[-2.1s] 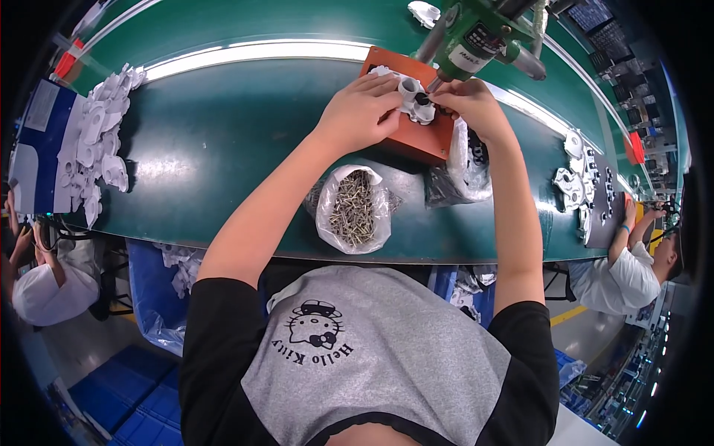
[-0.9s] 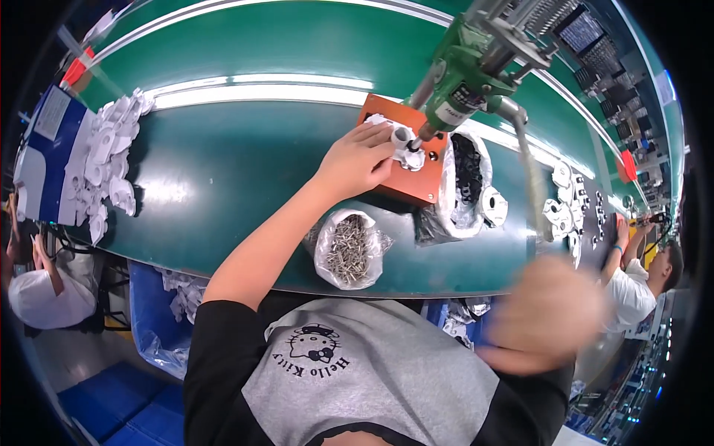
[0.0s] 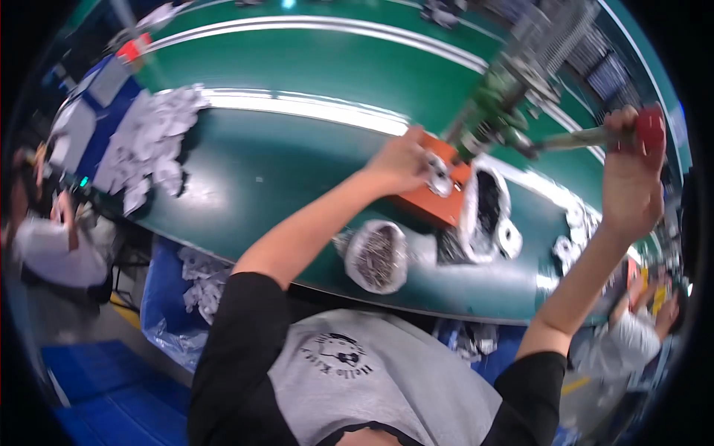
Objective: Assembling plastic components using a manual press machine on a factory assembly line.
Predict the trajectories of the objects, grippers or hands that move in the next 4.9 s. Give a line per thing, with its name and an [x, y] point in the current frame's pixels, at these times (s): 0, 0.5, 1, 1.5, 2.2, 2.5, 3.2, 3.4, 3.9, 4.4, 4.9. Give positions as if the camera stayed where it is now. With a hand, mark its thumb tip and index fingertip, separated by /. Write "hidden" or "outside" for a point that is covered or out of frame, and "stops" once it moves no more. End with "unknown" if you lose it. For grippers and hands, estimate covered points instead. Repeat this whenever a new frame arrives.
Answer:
press lever with red knob: [586, 138] [534, 112] stops
white plastic assembly with black cap: [435, 172] [364, 89] [451, 83] stops
white plastic housing: hidden hidden [165, 188] [258, 181] [406, 237] [407, 240] [410, 244] [412, 252] [419, 228] [434, 179] [433, 172]
white plastic cover with hole: [509, 237] [509, 237] [507, 241] [516, 245] [422, 242] [426, 243] [426, 248] [424, 254] [439, 237] hidden hidden
left hand: [428, 176]/[427, 159] [391, 103]/[373, 89] [174, 169]/[170, 158] [238, 167]/[246, 158] [391, 228]/[397, 223] [389, 235]/[394, 225] [398, 237]/[401, 228] [401, 243]/[402, 233] [409, 246]/[398, 208] [415, 190]/[418, 182] [419, 182]/[418, 174]
right hand: [661, 192]/[641, 124] [552, 138]/[550, 125] [498, 268]/[516, 242] [484, 254]/[514, 230] [392, 273]/[422, 221] [398, 276]/[423, 221] [391, 282]/[422, 232] [396, 285]/[419, 235] [399, 261]/[438, 212] [471, 232]/[475, 226] [476, 206]/[476, 198]

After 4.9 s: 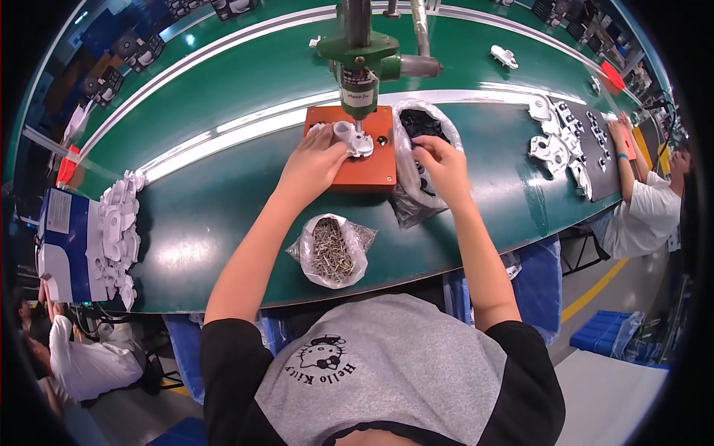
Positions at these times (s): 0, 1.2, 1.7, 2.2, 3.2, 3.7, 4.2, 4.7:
small black plastic cap: [415, 145] [358, 139] stops
left hand: [344, 156]/[340, 149] [369, 183]/[348, 143] [373, 183]/[347, 140] [373, 185]/[347, 141] [372, 184]/[346, 136] stops
right hand: [418, 149]/[415, 140] [356, 229]/[347, 222] [344, 250]/[338, 243] [345, 249]/[340, 241] [340, 247]/[335, 239] [343, 250]/[338, 243] [342, 252]/[340, 246] [335, 254]/[335, 247]

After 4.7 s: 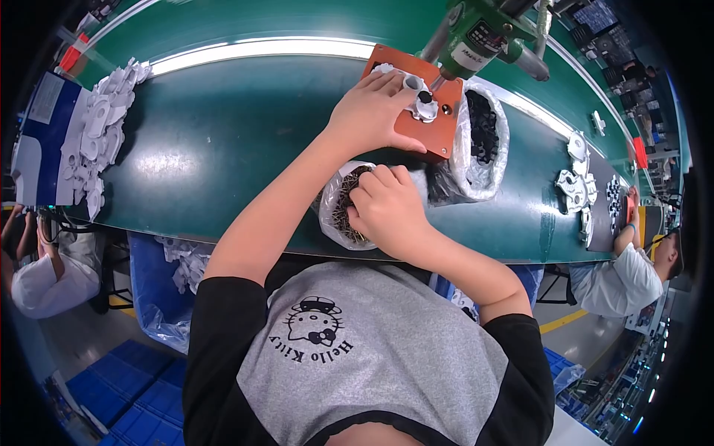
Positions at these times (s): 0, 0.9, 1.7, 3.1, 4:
press lever with red knob: [543, 28] [543, 28] [543, 28] [633, 123] outside
white plastic housing: [417, 95] [417, 95] [417, 95] [417, 95] [380, 90]
left hand: [419, 150]/[409, 89] [418, 149]/[409, 93] [418, 149]/[410, 94] [425, 143]/[418, 84] [389, 94]/[384, 67]
right hand: [356, 208]/[360, 201] [439, 97]/[437, 94] [436, 96]/[434, 97] [653, 211]/[647, 204] [511, 31]/[513, 17]

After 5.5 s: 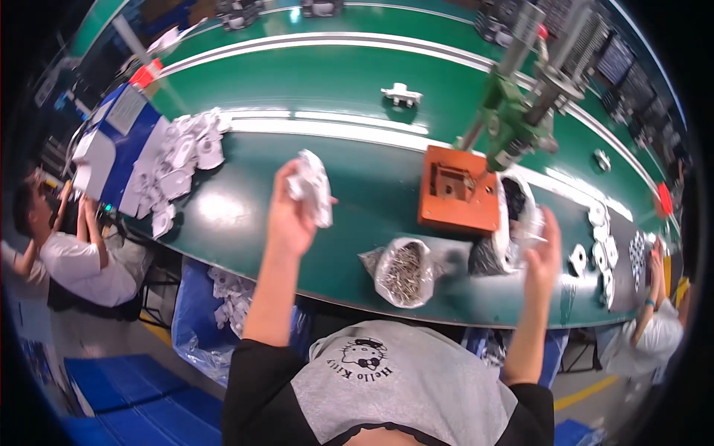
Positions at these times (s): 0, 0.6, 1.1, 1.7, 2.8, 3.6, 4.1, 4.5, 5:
white plastic housing: [311, 187] [395, 234] [438, 217] [464, 192] stops
white plastic cover with hole: [529, 232] [420, 248] [446, 230] hidden hidden hidden hidden hidden hidden
left hand: [284, 176]/[294, 160] [415, 229]/[428, 219] [427, 244]/[425, 214] [440, 200]/[445, 192] [455, 215]/[449, 185] [461, 224]/[459, 186] [464, 214]/[457, 185] stops
right hand: [527, 247]/[545, 210] [404, 274]/[433, 219] [428, 249]/[456, 202] [511, 231]/[519, 221] [474, 185]/[475, 184] [477, 191]/[487, 186] [410, 268]/[410, 262] stops

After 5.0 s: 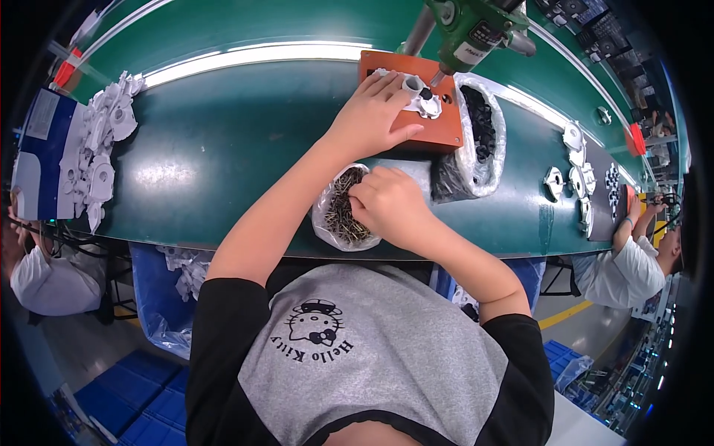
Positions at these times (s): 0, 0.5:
right hand: [358, 201]/[360, 196] [442, 90]/[442, 93]

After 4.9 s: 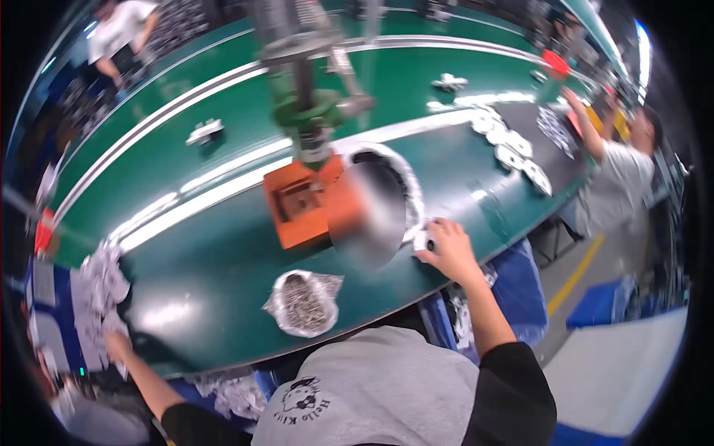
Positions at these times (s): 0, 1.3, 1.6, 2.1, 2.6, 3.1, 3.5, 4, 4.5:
white plastic housing: [114, 329] [327, 249] [334, 255] [317, 207] [325, 188] [314, 191] stops
white plastic cover with hole: [425, 242] [343, 248] [345, 252] hidden hidden hidden hidden hidden hidden
small black plastic cap: hidden hidden hidden hidden [404, 212] [341, 171] [327, 186] stops
left hand: [114, 325]/[108, 326] [331, 278]/[324, 263] [342, 287]/[329, 262] [310, 230]/[310, 219] [322, 202]/[317, 197] [338, 225]/[319, 196] stops
right hand: [424, 255]/[434, 224] [338, 270]/[339, 220] [342, 274]/[341, 224] [399, 221]/[400, 209] [403, 208]/[404, 204] [347, 175]/[346, 167] [334, 193]/[330, 184] [318, 286]/[312, 282] [319, 289]/[318, 286]

